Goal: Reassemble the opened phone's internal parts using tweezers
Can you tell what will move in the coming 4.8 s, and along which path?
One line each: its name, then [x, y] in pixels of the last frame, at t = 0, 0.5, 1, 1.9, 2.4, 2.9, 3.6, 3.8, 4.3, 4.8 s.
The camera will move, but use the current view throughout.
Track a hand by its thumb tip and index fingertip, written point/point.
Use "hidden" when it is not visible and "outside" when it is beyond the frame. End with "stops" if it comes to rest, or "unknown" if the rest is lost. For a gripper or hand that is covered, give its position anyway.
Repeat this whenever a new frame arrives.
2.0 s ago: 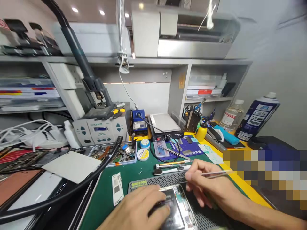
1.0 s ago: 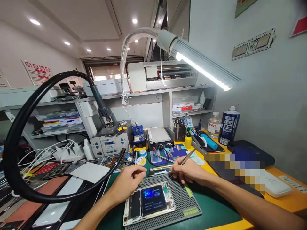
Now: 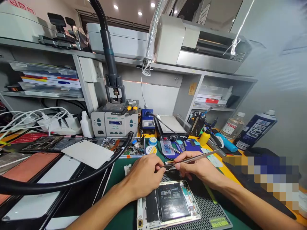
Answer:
metal tweezers: [193, 159] [191, 167] [190, 166] [189, 165] [188, 158] [188, 162] [187, 163] [190, 161] [193, 160] [214, 146]
left hand: [166, 171]/[163, 165] [166, 176]/[163, 171] [165, 176]/[162, 176] [163, 177]/[162, 177] [165, 177]/[162, 177] [166, 176]/[162, 174] [166, 177]/[162, 175] [166, 177]/[162, 175] [165, 177]/[161, 177] [167, 174]/[162, 171]
right hand: [173, 163]/[172, 163] [171, 173]/[174, 174] [173, 172]/[174, 175] [172, 172]/[173, 173] [173, 159]/[177, 167] [171, 167]/[170, 167] [170, 166]/[173, 172] [170, 165]/[174, 171] [173, 161]/[177, 169] [192, 142]/[190, 141]

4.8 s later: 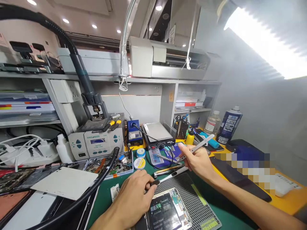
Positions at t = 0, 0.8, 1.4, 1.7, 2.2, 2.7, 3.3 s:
metal tweezers: [196, 148] [193, 151] [190, 159] [190, 163] [193, 166] [190, 166] [189, 165]
white plastic phone speaker cover: [115, 192] [115, 192] [117, 196] [118, 197] [120, 200] [117, 183] [156, 211]
left hand: [157, 186]/[152, 184] [139, 172]/[134, 166] [138, 186]/[136, 177] [136, 188]/[134, 181] [114, 207]/[117, 187] [111, 185]/[108, 191] [142, 193]/[137, 209]
right hand: [176, 147]/[175, 146] [173, 156]/[171, 153] [171, 160]/[183, 174] [171, 162]/[183, 176] [170, 167]/[184, 180] [169, 165]/[181, 178] [168, 165]/[173, 172]

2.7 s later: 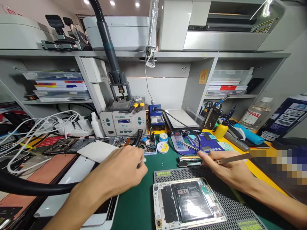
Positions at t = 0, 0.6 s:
white plastic phone speaker cover: [142, 162] [180, 195]
left hand: [138, 163]/[136, 167] [169, 176]/[164, 189]
right hand: [199, 155]/[213, 170] [197, 154]/[203, 162]

